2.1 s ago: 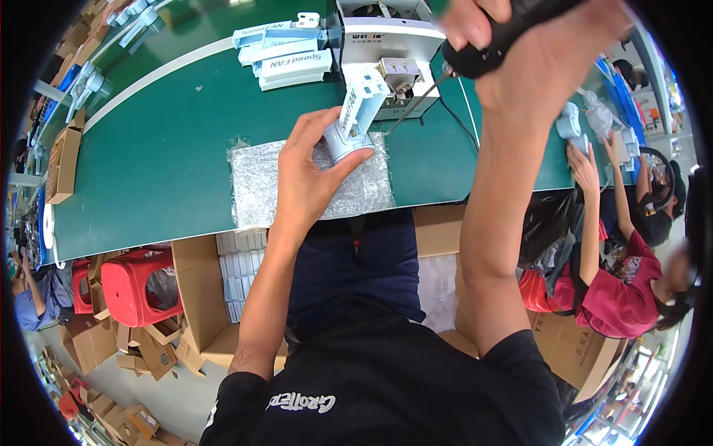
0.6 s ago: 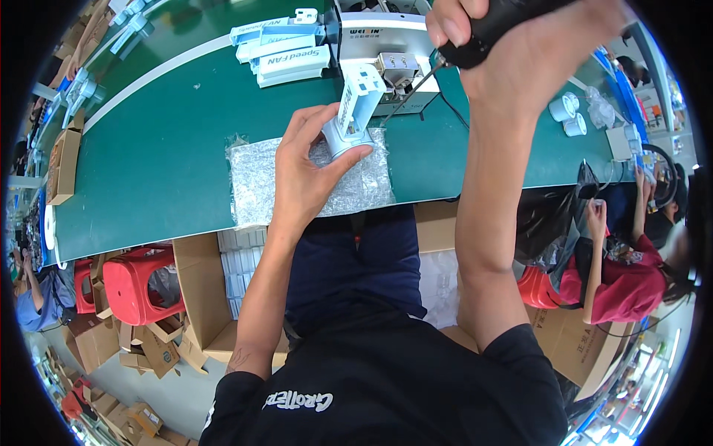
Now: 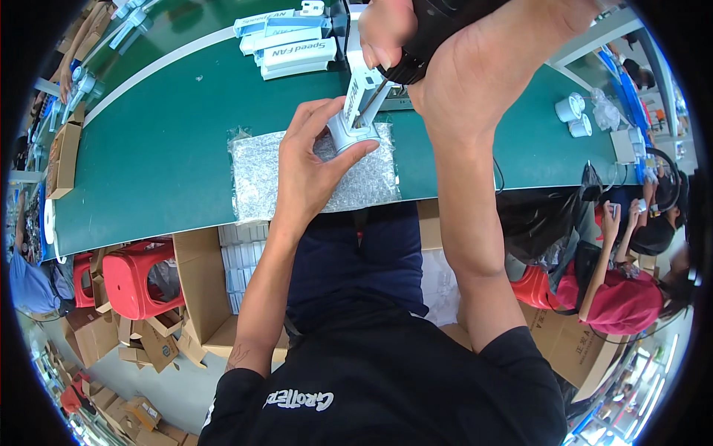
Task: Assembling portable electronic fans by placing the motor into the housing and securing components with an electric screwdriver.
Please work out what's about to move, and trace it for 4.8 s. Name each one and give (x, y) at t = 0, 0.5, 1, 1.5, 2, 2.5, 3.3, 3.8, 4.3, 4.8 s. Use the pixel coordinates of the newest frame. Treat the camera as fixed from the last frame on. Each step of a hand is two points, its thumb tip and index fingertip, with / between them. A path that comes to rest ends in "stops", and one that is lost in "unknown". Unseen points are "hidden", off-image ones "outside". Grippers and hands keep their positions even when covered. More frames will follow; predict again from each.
black electric screwdriver: (435, 33) (486, 7) (490, 22) (437, 27) (438, 17) outside outside stops
light blue fan assembly: (356, 109) (488, 120) (502, 101) (514, 156) (350, 122) (215, 80) (93, 72) stops
light blue round motor housing: (579, 126) (579, 126) (579, 126) (579, 126) (579, 126) (579, 126) (584, 128) (375, 173) (374, 141) (353, 152)
light blue Speed FAN handle: (299, 59) (299, 59) (299, 59) (299, 59) (299, 59) (299, 59) (299, 59) (295, 60) (261, 104) (255, 125)
left hand: (374, 145)/(349, 100) (374, 152)/(352, 106) (377, 149)/(354, 103) (375, 149)/(350, 103) (369, 148)/(346, 105) (223, 83)/(221, 79) (169, 68)/(169, 62) (275, 73)/(279, 45) (238, 122)/(241, 92) (235, 141)/(234, 117)

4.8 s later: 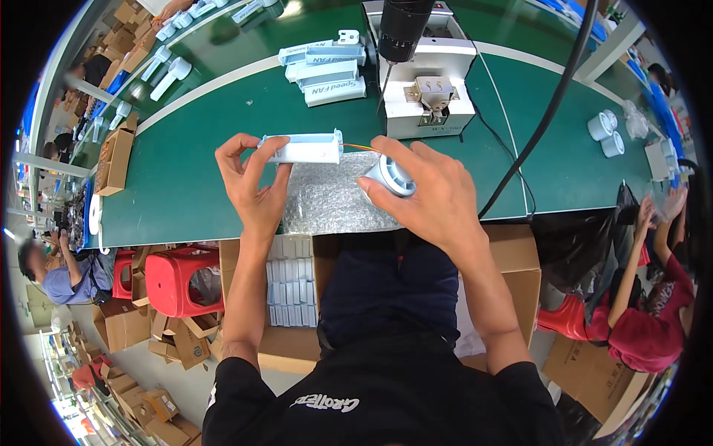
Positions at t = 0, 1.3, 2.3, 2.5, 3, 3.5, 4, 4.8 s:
black electric screwdriver: (403, 25) (403, 25) (403, 25) (403, 25) (403, 25) (497, 38) (496, 71) (496, 71)
light blue round motor housing: (392, 176) (381, 160) (379, 157) (384, 163) (392, 162) (398, 162) (393, 158) (397, 163)
light blue Speed FAN handle: (303, 148) (404, 124) (418, 141) (421, 154) (398, 130) (408, 128) (398, 127) (412, 134)
left hand: (285, 161)/(284, 139) (373, 167)/(351, 115) (405, 181)/(388, 129) (412, 186)/(397, 132) (406, 178)/(388, 132) (411, 176)/(392, 132) (409, 174)/(391, 130) (407, 184)/(403, 130)
right hand: (369, 185)/(381, 149) (388, 154)/(396, 121) (390, 160)/(395, 126) (394, 171)/(398, 134) (420, 140)/(411, 105) outside (395, 102)/(398, 75) (410, 139)/(412, 111)

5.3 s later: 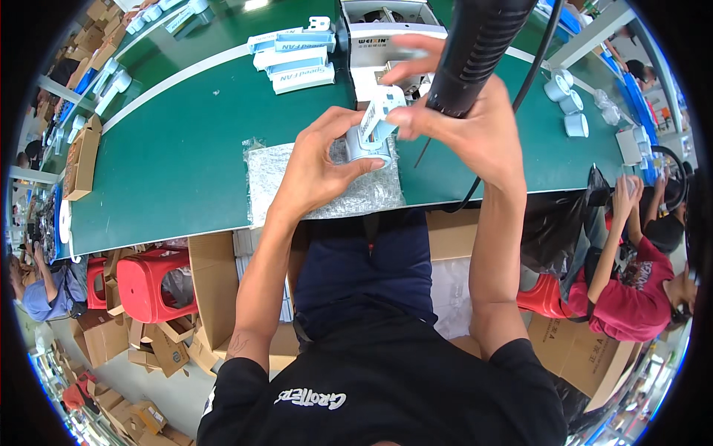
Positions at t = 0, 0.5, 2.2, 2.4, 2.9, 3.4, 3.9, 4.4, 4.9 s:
black electric screwdriver: (474, 54) (535, 30) (493, 20) (458, 20) (515, 44) (433, 54) (474, 46) (464, 32) (456, 21)
light blue Speed FAN handle: (381, 115) (358, 117) (368, 110) (374, 112) (377, 111) (376, 115) (382, 111) (378, 114) (370, 115)
left hand: (379, 166)/(374, 118) (373, 165)/(356, 122) (376, 161)/(357, 118) (380, 167)/(362, 123) stops

